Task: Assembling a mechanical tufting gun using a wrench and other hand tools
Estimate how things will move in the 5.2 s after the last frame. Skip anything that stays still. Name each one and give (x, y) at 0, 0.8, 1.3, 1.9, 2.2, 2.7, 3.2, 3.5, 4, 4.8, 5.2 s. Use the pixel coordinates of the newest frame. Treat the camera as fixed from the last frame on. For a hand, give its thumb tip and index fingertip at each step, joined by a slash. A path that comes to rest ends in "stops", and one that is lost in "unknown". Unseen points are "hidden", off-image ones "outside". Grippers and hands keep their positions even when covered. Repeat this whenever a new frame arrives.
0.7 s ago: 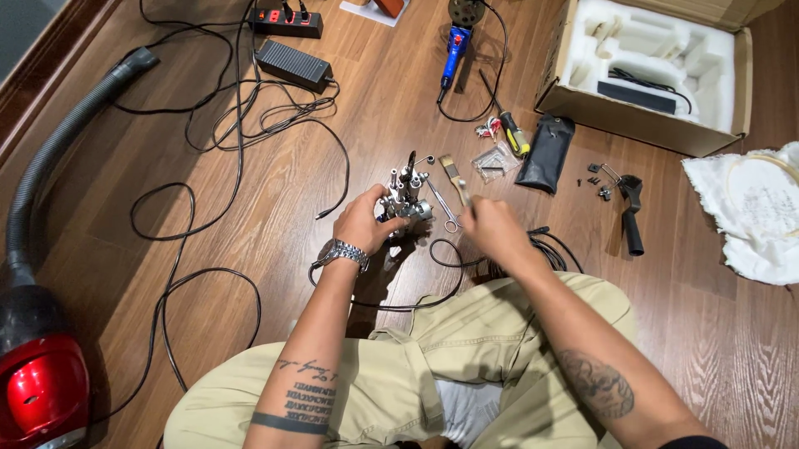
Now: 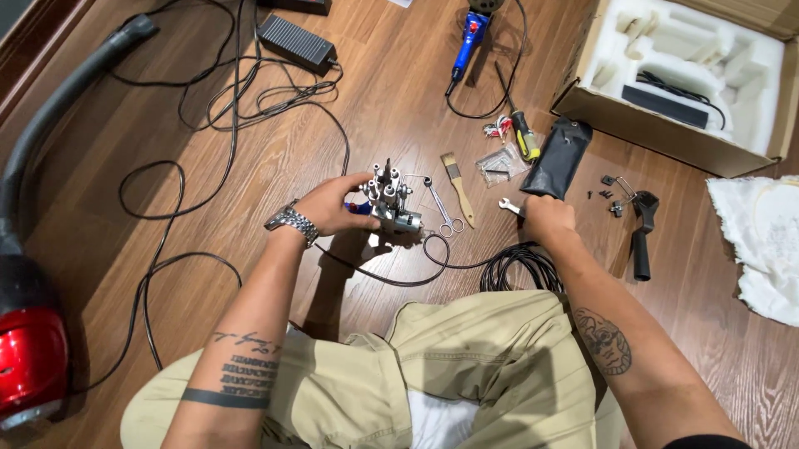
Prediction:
metal tufting gun with blue handle: (387, 206) (394, 210) (373, 181) (359, 179) (371, 194) (403, 206) (403, 206) (402, 207) (402, 207) (402, 216) (415, 213)
coiled black power cable: (521, 268) (521, 268) (521, 268) (521, 268) (521, 268) (521, 268) (521, 268) (521, 268) (521, 268) (521, 268) (537, 269)
left hand: (372, 227)/(370, 181) (362, 222)/(350, 186) (387, 226)/(378, 195) (380, 224)/(379, 203) (365, 223)/(370, 218) (366, 231)/(366, 213) (370, 234)/(368, 220) (369, 235)/(367, 221) (373, 238)/(366, 222) (351, 242)/(338, 227) (443, 293)/(439, 287)
right hand: (532, 225)/(536, 217) (409, 235)/(422, 229) (390, 247)/(419, 242) (374, 258)/(407, 248) (404, 251)/(420, 233) (427, 231)/(439, 222) (427, 227)/(434, 218) (426, 228)/(429, 216) (426, 228)/(423, 204) (545, 246)/(537, 227) (533, 269)/(528, 244)

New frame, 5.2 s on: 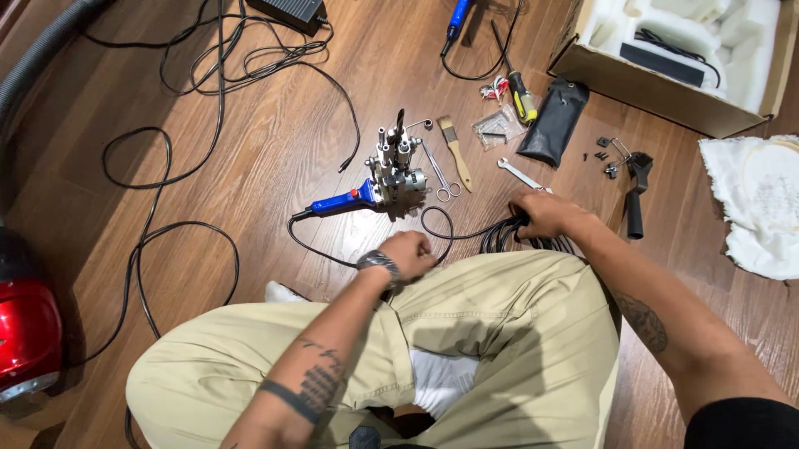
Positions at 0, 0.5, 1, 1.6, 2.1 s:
coiled black power cable: (524, 234) (499, 220) (333, 254) (260, 190) (245, 171)
left hand: (430, 262)/(426, 257) (419, 233)/(422, 226) (342, 200)/(352, 188) (116, 192)/(102, 184) (143, 268)/(123, 260)
right hand: (521, 236)/(515, 212) (528, 223)/(515, 201) (331, 280)/(339, 256) (250, 215)/(224, 198) (273, 204)/(267, 205)

